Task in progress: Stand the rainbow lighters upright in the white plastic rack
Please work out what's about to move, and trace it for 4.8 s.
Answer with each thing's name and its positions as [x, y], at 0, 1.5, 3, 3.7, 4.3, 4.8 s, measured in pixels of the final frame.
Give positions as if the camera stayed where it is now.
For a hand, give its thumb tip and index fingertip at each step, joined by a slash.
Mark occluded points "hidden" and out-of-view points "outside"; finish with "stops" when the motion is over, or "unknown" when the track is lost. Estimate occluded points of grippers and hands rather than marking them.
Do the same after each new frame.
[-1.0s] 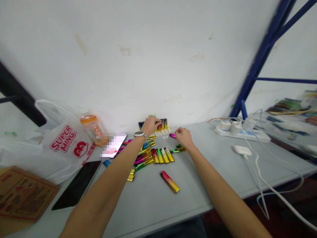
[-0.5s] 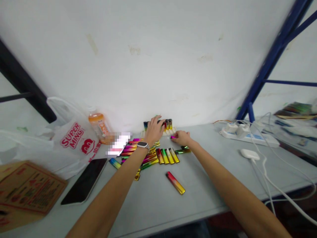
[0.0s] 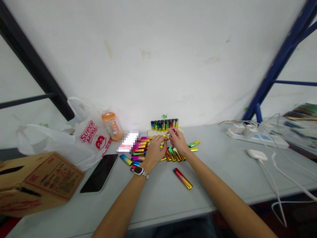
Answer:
magenta-gold lighter: [174, 132] hidden [173, 125] stops
silver-gold lighter: [176, 155] [176, 155] [176, 155] [175, 152] [173, 135] [173, 141]
left hand: [166, 142]/[169, 141] [168, 147]/[171, 148] [169, 147]/[171, 148] [168, 147]/[168, 147] [167, 145]/[167, 146] [161, 144]/[165, 144]

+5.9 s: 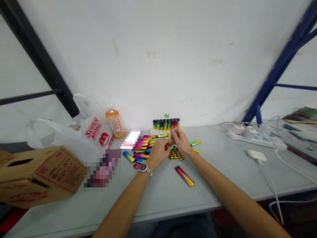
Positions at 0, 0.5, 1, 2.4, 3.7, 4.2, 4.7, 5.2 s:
silver-gold lighter: [174, 134] [166, 126] stops
silver-gold lighter: [180, 153] [180, 153] [180, 153] [173, 137] [176, 135] [169, 125] stops
right hand: [171, 131]/[171, 134] [166, 126]/[164, 124] [166, 127]/[165, 122] [170, 132]/[172, 141] [173, 133]/[172, 135] [170, 125]/[168, 124] [170, 125]/[167, 124] [176, 134]/[176, 125]

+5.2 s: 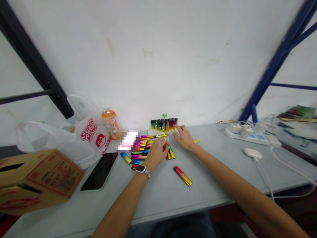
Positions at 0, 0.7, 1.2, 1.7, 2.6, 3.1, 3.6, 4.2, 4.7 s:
green-gold lighter: hidden hidden [172, 138] [173, 138] [174, 139] [174, 139] [175, 132] [175, 125] [171, 125]
left hand: [167, 145]/[170, 147] [172, 148]/[172, 145] [168, 144]/[168, 136] [165, 142]/[167, 138] [166, 144]/[170, 144] [167, 145]/[170, 145] [167, 144]/[170, 144] [169, 145]/[170, 146] [169, 145]/[170, 147]
right hand: [174, 134]/[174, 125] [173, 142]/[170, 137] [171, 140]/[173, 140] unknown

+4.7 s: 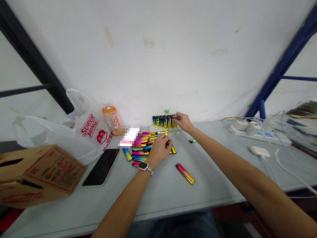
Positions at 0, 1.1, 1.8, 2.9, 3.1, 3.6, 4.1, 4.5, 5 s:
green-gold lighter: [193, 140] [193, 140] [176, 138] [177, 135] [175, 136] [176, 137] [177, 135] [176, 129] [170, 124]
left hand: [171, 142]/[172, 144] [172, 142]/[173, 144] [170, 140]/[172, 141] [168, 138]/[168, 141] [168, 138]/[169, 141] [168, 139]/[168, 141] [170, 142]/[171, 143] [175, 155]/[173, 149] [169, 154]/[175, 151]
right hand: [174, 120]/[174, 120] [181, 144]/[177, 138] [174, 141]/[175, 139] [170, 130]/[171, 138] [174, 128]/[173, 140] [176, 128]/[174, 141] [177, 127]/[171, 136] [173, 127]/[174, 128] [170, 123]/[169, 121]

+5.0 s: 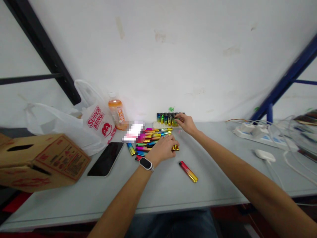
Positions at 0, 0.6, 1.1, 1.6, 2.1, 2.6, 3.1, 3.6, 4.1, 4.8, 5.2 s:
green-gold lighter: [176, 147] [177, 147] [178, 140] [174, 135] [171, 129] [178, 134] [180, 134] [179, 133] [172, 128] [171, 120] [171, 120]
left hand: [173, 151]/[179, 149] [174, 149]/[180, 148] [180, 145]/[182, 143] [173, 131]/[171, 130] [172, 132]/[169, 135] [174, 136]/[171, 143] [174, 137]/[172, 144] [175, 134]/[174, 135] [174, 127]/[172, 128] [172, 119]/[172, 117] [171, 119]/[172, 116]
right hand: [175, 120]/[174, 118] [177, 121]/[174, 117] [179, 133]/[180, 138] [176, 131]/[177, 139] [173, 121]/[173, 126] [179, 128]/[177, 137] [181, 127]/[178, 138] [178, 126]/[174, 133] [173, 130]/[174, 129] [178, 130]/[177, 130] [178, 130]/[177, 131]

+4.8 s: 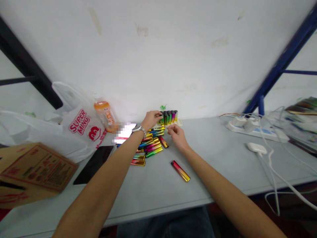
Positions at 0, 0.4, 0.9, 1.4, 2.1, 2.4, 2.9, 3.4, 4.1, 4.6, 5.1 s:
red-gold lighter: [180, 171] [180, 171] [180, 171] [180, 171] [175, 146] [174, 134] [167, 137] [167, 139] [167, 140] [166, 140] [165, 142]
red-gold lighter: [163, 141] [163, 141] [163, 141] [163, 141] [162, 139] [162, 137] [156, 141] [158, 142] [158, 141] [158, 140] [157, 134]
left hand: [163, 118]/[163, 116] [162, 118]/[163, 115] [162, 119]/[165, 117] [160, 118]/[164, 117] [160, 136]/[163, 136] [162, 137]/[164, 137] [162, 137]/[164, 138] [164, 138]/[164, 139] [165, 139]/[165, 142] [164, 138]/[164, 140] [163, 134]/[163, 131]
right hand: [169, 129]/[168, 129] [168, 129]/[168, 130] [168, 131]/[167, 132] [168, 135]/[170, 137] [167, 142]/[175, 143] [165, 127]/[169, 132] [166, 128]/[167, 141] unknown

